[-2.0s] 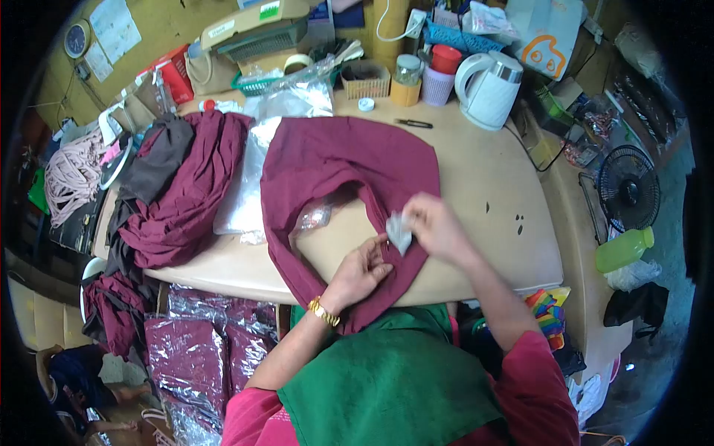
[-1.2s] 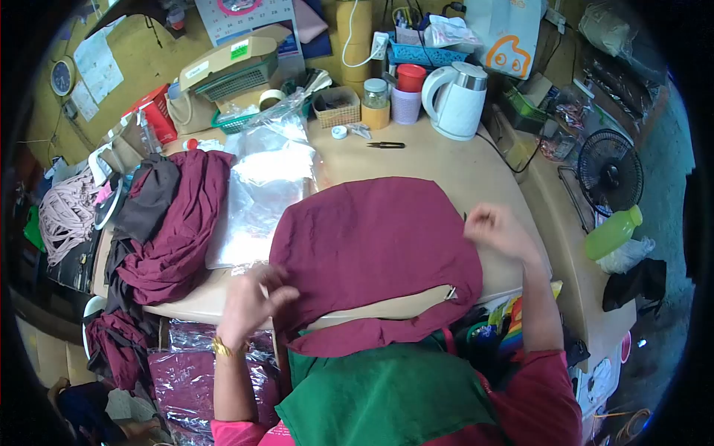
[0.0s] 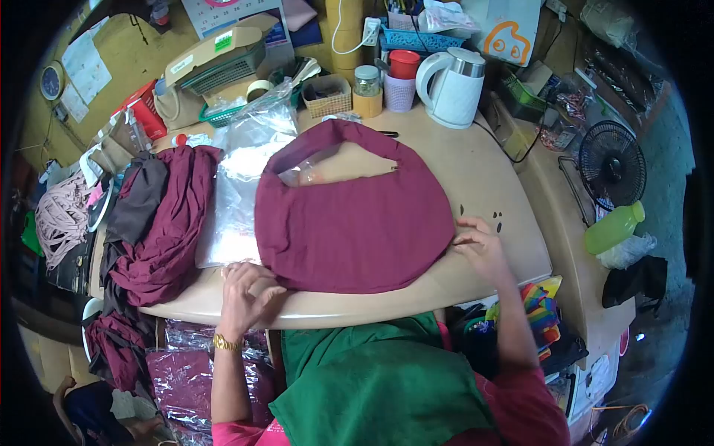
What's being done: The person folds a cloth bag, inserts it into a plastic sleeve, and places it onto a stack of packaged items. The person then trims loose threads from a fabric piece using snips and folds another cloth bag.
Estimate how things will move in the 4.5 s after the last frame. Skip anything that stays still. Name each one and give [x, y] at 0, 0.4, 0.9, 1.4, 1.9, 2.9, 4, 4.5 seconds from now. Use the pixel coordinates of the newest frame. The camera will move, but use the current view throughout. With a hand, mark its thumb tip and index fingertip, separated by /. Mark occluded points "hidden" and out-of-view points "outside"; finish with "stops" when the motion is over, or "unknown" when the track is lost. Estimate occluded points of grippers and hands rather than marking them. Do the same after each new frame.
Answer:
maroon cloth shoulder bag: [355, 232] [357, 232] [360, 237] [361, 251] [343, 253] [344, 256] [373, 251] [355, 246]
left hand: [279, 293]/[274, 278] [278, 270]/[271, 265] [278, 269]/[269, 270] [322, 252]/[311, 224] [403, 223]/[400, 226] [433, 249]/[411, 236] [288, 256]/[289, 264] [246, 247]/[255, 255]
right hand: [456, 249]/[461, 248] [450, 239]/[456, 229] [447, 236]/[453, 231] [428, 226]/[429, 220] [457, 222]/[465, 222] [430, 246]/[436, 235] [479, 225]/[478, 226] [447, 241]/[459, 232]

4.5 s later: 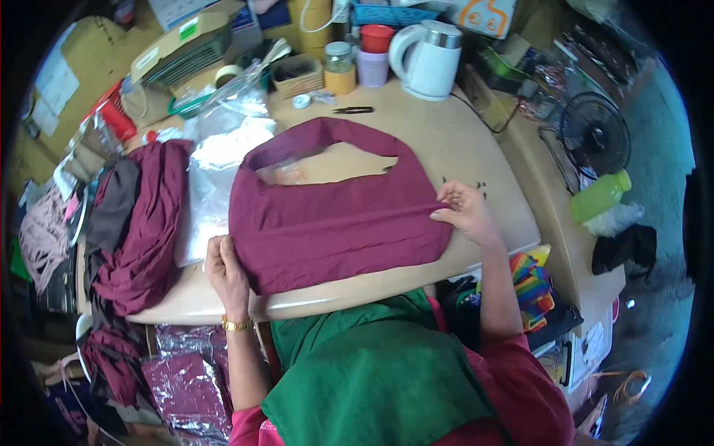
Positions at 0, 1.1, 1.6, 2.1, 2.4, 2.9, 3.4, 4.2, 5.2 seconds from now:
maroon cloth shoulder bag: [337, 226] [354, 228] [348, 221] [342, 218] [339, 211] [348, 251] [346, 240] [352, 238] [337, 242]
left hand: [224, 238]/[234, 246] [276, 266]/[248, 220] [275, 278]/[277, 271] [319, 247]/[298, 208] [313, 245]/[292, 210] [318, 292]/[293, 253] [233, 191]/[257, 179] [369, 256]/[352, 215] [252, 194]/[250, 185]
right hand: [433, 214]/[445, 204] [441, 224]/[454, 202] [445, 234]/[443, 236] [382, 219]/[392, 181] unknown

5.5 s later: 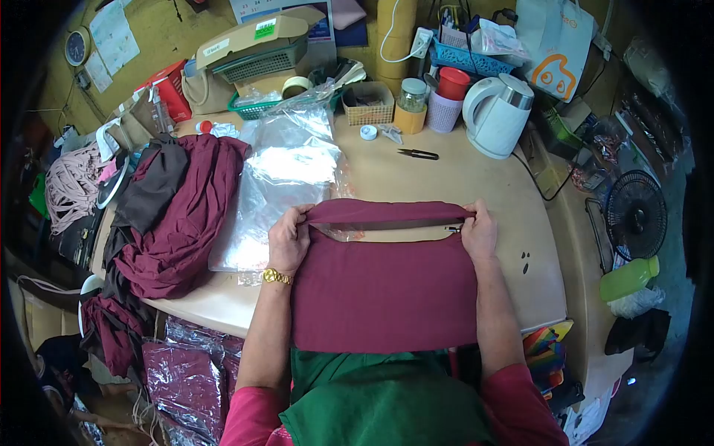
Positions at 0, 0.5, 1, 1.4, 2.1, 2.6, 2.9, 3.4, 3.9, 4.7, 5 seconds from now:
maroon cloth shoulder bag: [386, 290] [385, 290] [384, 291] [390, 281] [408, 261] [426, 262] stops
clear plastic sleeve: hidden hidden hidden hidden hidden hidden hidden [267, 206] [252, 222] [220, 234] [188, 294]
left hand: [302, 223]/[307, 212] [302, 223]/[302, 215] [302, 216]/[300, 207] [393, 325]/[387, 278] [256, 244]/[254, 235] [278, 263]/[277, 249] [287, 201]/[274, 176] [256, 251]/[257, 235] [255, 310]/[255, 320] [191, 353]/[190, 365] [138, 403]/[145, 405]
right hand: [471, 217]/[470, 209] [468, 217]/[470, 208] [467, 214]/[466, 205] [455, 213]/[464, 190] [433, 293]/[445, 255] [287, 222]/[285, 220] [258, 252]/[246, 244] [284, 280]/[277, 270] [253, 264]/[252, 248] [255, 221]/[255, 200] [243, 217]/[246, 193]

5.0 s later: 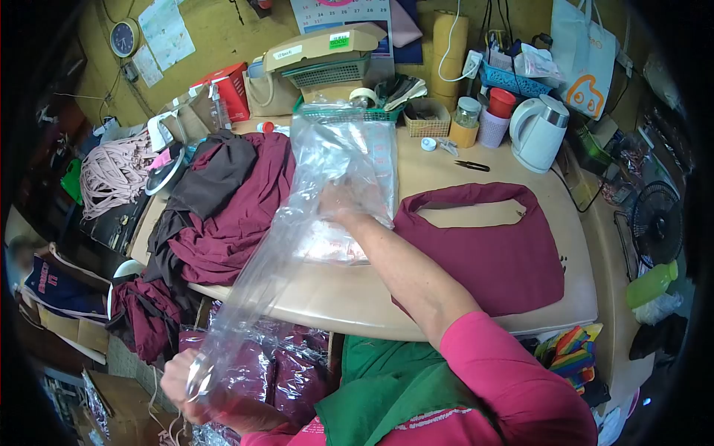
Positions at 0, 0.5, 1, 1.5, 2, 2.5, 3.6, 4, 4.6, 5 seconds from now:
clear plastic sleeve: [268, 273] [228, 379] [323, 334] [456, 310] [459, 314] [459, 320] [446, 335] [449, 321] [464, 302] [458, 292]
left hand: [192, 382]/[194, 387] [166, 371]/[164, 376] [407, 321]/[395, 302] [485, 283]/[474, 281] [485, 268]/[474, 268] [498, 278]/[497, 254] [363, 258]/[370, 271] [368, 264]/[386, 260] [394, 300]/[397, 297] [359, 267]/[367, 264]
right hand: [316, 211]/[318, 189] [325, 240]/[322, 223] [433, 288]/[426, 295] [515, 263]/[506, 271] [523, 253]/[520, 258] [514, 261]/[512, 268] [519, 332]/[518, 331] [531, 336]/[532, 337] [571, 272]/[561, 292] [542, 310]/[538, 308]

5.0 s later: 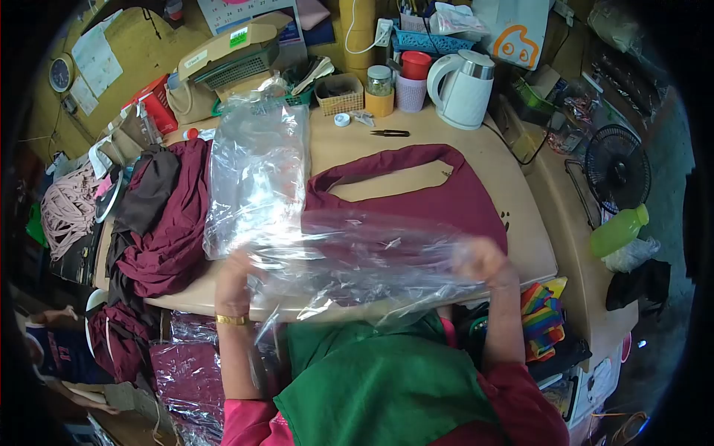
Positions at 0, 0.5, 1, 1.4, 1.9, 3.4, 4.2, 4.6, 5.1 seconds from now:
maroon cloth shoulder bag: [407, 223] [407, 223] [407, 223] [407, 223] [428, 230] [440, 274] [532, 207] [527, 187] [398, 240]
clear plastic sleeve: [357, 268] [338, 285] [350, 278] [386, 208] [380, 175] [334, 310] [399, 197] [399, 202] [357, 156]
left hand: [256, 255]/[267, 251] [216, 242]/[230, 250] [226, 245]/[243, 241] [240, 256]/[253, 223] [364, 239]/[344, 204] [286, 306]/[285, 303] [307, 219]/[319, 217] [332, 229]/[344, 210] [338, 211]/[357, 147]
right hand: [467, 276]/[463, 274] [448, 294]/[447, 300] [452, 296]/[444, 295] [543, 185]/[516, 167] [441, 254]/[457, 223] [433, 251]/[420, 239] [568, 205]/[575, 204] [564, 201]/[570, 201] [403, 218]/[388, 201]

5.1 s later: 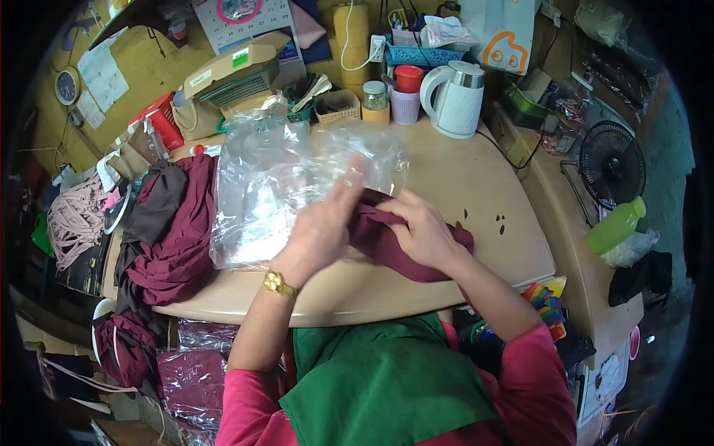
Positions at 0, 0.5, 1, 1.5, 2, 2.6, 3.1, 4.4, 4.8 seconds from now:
maroon cloth shoulder bag: [393, 243] [391, 160] [403, 228] [386, 230] [419, 209] [392, 235] [379, 237] [396, 232] [388, 229]
clear plastic sleeve: [351, 167] [394, 166] [397, 211] [391, 223] [421, 209] [408, 234] [402, 237] [412, 233] [410, 232]
left hand: [336, 218]/[351, 159] [363, 260]/[399, 224] [408, 311]/[428, 252] [421, 349]/[449, 280] [396, 306]/[411, 268] [447, 337]/[448, 324] [492, 261]/[492, 253] [382, 264]/[376, 235] [372, 268]/[363, 232]
right hand: [397, 222]/[382, 208] [430, 140]/[431, 145] [393, 258]/[380, 234] [371, 216]/[374, 181] [390, 252]/[381, 213] [377, 250]/[369, 233] [355, 229]/[355, 192] [382, 207]/[387, 177] [367, 195]/[371, 165]

